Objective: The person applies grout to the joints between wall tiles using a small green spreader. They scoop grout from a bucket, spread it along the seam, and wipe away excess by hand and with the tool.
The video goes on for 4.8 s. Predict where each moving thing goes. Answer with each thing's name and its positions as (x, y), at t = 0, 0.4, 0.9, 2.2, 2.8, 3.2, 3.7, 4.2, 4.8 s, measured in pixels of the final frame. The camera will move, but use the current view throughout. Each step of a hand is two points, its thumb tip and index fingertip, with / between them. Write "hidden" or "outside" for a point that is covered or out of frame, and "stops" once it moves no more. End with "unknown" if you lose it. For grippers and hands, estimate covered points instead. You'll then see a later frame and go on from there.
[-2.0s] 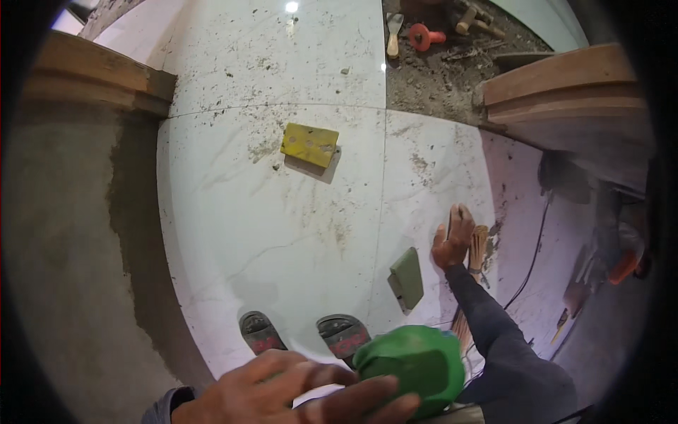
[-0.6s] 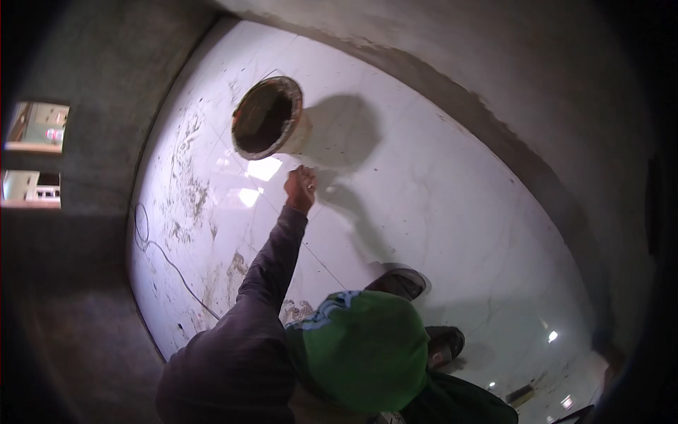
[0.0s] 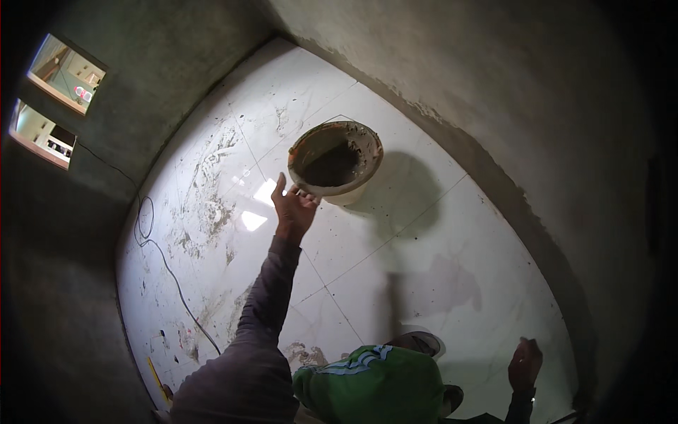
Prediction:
orange grout bucket: (336, 161) (408, 204) (534, 360) outside stops
left hand: (281, 173)/(302, 179) (358, 209)/(378, 204) (584, 335)/(571, 341) outside outside outside outside/(530, 420) outside outside/(498, 420)
right hand: (523, 346)/(522, 340) (520, 400)/(523, 396) outside outside outside outside outside outside outside

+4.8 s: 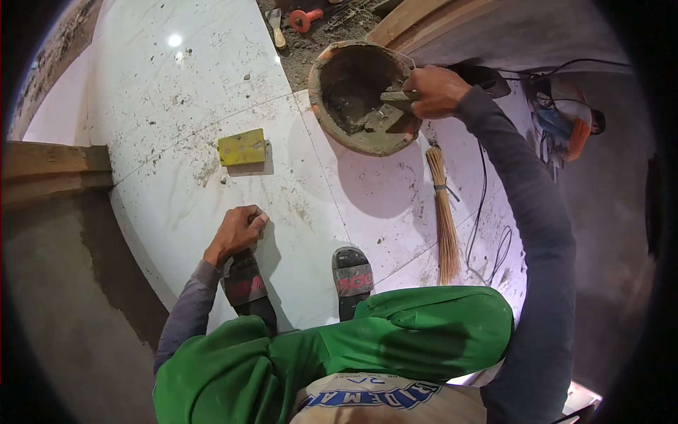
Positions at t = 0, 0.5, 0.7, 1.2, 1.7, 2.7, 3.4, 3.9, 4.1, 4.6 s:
green spreader: (400, 98) (376, 104) (369, 110) (340, 134) (153, 222) (101, 218) (101, 215) (153, 167) (342, 98) (371, 134)
left hand: (264, 218)/(261, 223) (262, 210)/(261, 224) (264, 209)/(264, 223) (258, 195)/(256, 203) (207, 238)/(196, 237) (201, 241)/(189, 233) (200, 238)/(189, 233) (196, 242)/(186, 237) (192, 239)/(182, 233) (191, 237)/(181, 232)
right hand: (425, 109)/(419, 98) (392, 108)/(390, 105) (397, 111)/(395, 101) (350, 130)/(335, 132) (149, 213)/(147, 205) (100, 229)/(106, 206) (97, 225)/(104, 203) (146, 179)/(144, 158) (335, 75)/(322, 65) (355, 109)/(359, 118)

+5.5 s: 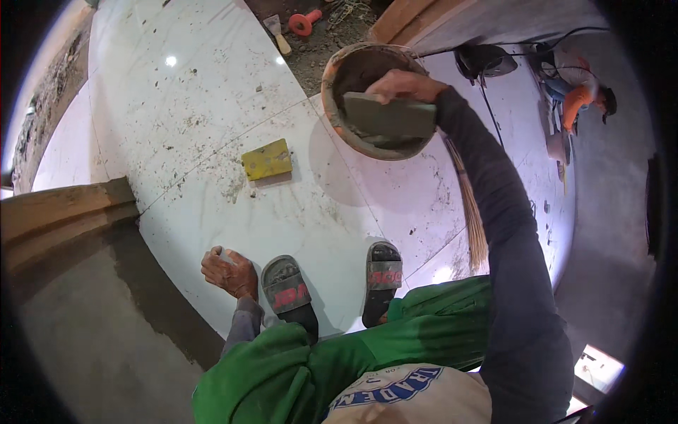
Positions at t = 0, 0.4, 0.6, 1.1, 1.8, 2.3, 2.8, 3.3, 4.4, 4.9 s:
green spreader: (389, 117) (281, 176) (182, 238) (129, 246) (139, 241) (139, 245) (128, 244) (138, 248) (113, 254) (113, 270)
right hand: (381, 95)/(371, 104) (282, 149)/(258, 164) (180, 227)/(177, 219) (125, 253)/(127, 229) (134, 246)/(138, 226) (135, 253)/(139, 231) (126, 257)/(127, 233) (139, 257)/(139, 235) (112, 267)/(110, 240) (119, 286)/(106, 251)

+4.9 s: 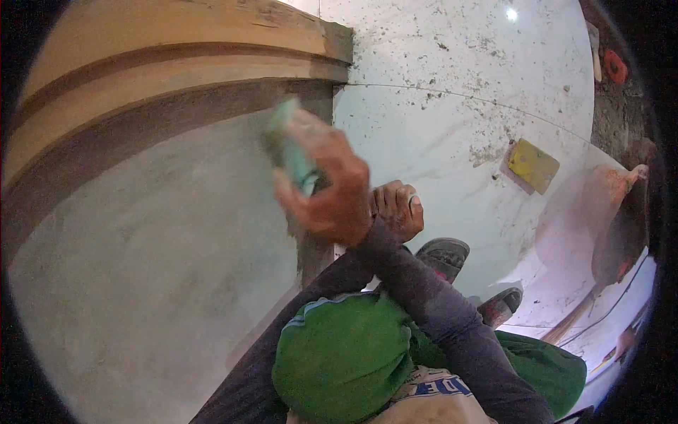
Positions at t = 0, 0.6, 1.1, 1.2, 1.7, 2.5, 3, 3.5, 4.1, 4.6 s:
green spreader: (291, 148) (334, 115) (332, 109) (324, 118) (336, 108) (356, 149) (330, 112) (333, 114) (325, 119) (318, 112)
left hand: (414, 199)/(410, 187) (400, 199)/(409, 190) (409, 200)/(410, 190) (408, 200)/(409, 190) (417, 195)/(411, 184) (416, 197)/(410, 188) stops
right hand: (285, 171)/(297, 121) (365, 100)/(354, 95) (368, 95)/(353, 90) (363, 100)/(345, 94) (372, 96)/(356, 91) (375, 142)/(364, 132) (322, 119)/(340, 97) (326, 122)/(339, 96) (317, 128)/(333, 102) (307, 125)/(324, 98)

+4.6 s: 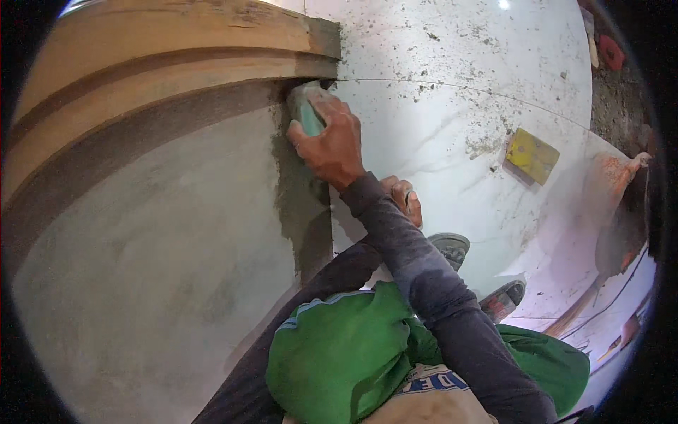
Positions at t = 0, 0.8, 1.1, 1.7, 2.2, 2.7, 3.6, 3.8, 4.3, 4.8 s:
green spreader: (306, 111) (288, 120) (318, 151) (311, 127) (305, 169) (304, 189) (613, 256) (642, 255) (612, 218) (617, 281)
left hand: (414, 197)/(409, 184) (412, 196)/(407, 185) (410, 195)/(406, 185) (415, 195)/(411, 184) (408, 193)/(403, 182) (409, 193)/(403, 184) (394, 185)/(390, 176) (400, 186)/(396, 177) (398, 183)/(393, 176) (393, 184)/(389, 176)
right hand: (296, 126)/(312, 96) (282, 142)/(295, 103) (310, 170)/(316, 133) (302, 148)/(314, 120) (300, 178)/(308, 149) (302, 207)/(302, 179) (616, 258)/(612, 211) (642, 251)/(645, 229) (620, 225)/(623, 220) (627, 285)/(615, 248)

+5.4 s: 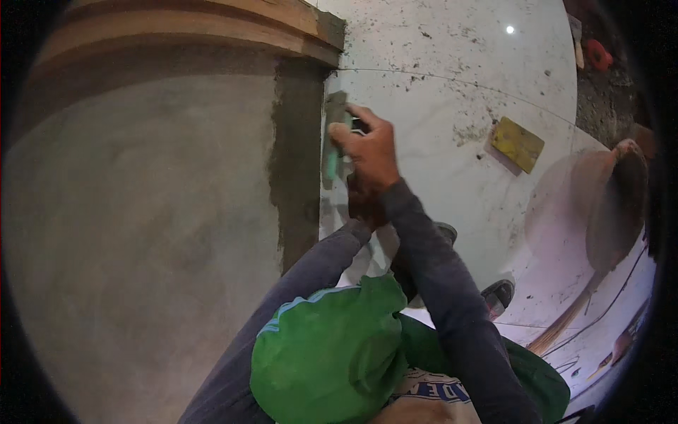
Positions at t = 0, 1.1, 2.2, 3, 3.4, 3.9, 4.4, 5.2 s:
green spreader: (335, 138) (308, 99) (333, 106) (320, 100) (316, 189) (327, 203) (290, 165) (289, 169)
left hand: (395, 191)/(386, 173) (381, 199)/(391, 196) (400, 195)/(393, 189) (395, 187)/(391, 180) (399, 215)/(398, 208) (417, 209)/(416, 203) (411, 209)/(412, 199) (412, 210)/(413, 202)
right hand: (334, 129)/(335, 120) (301, 106)/(316, 83) (324, 114)/(339, 91) (312, 112)/(327, 92) (306, 194)/(315, 173) (323, 216)/(327, 194) (294, 189)/(292, 152) (288, 198)/(289, 163)

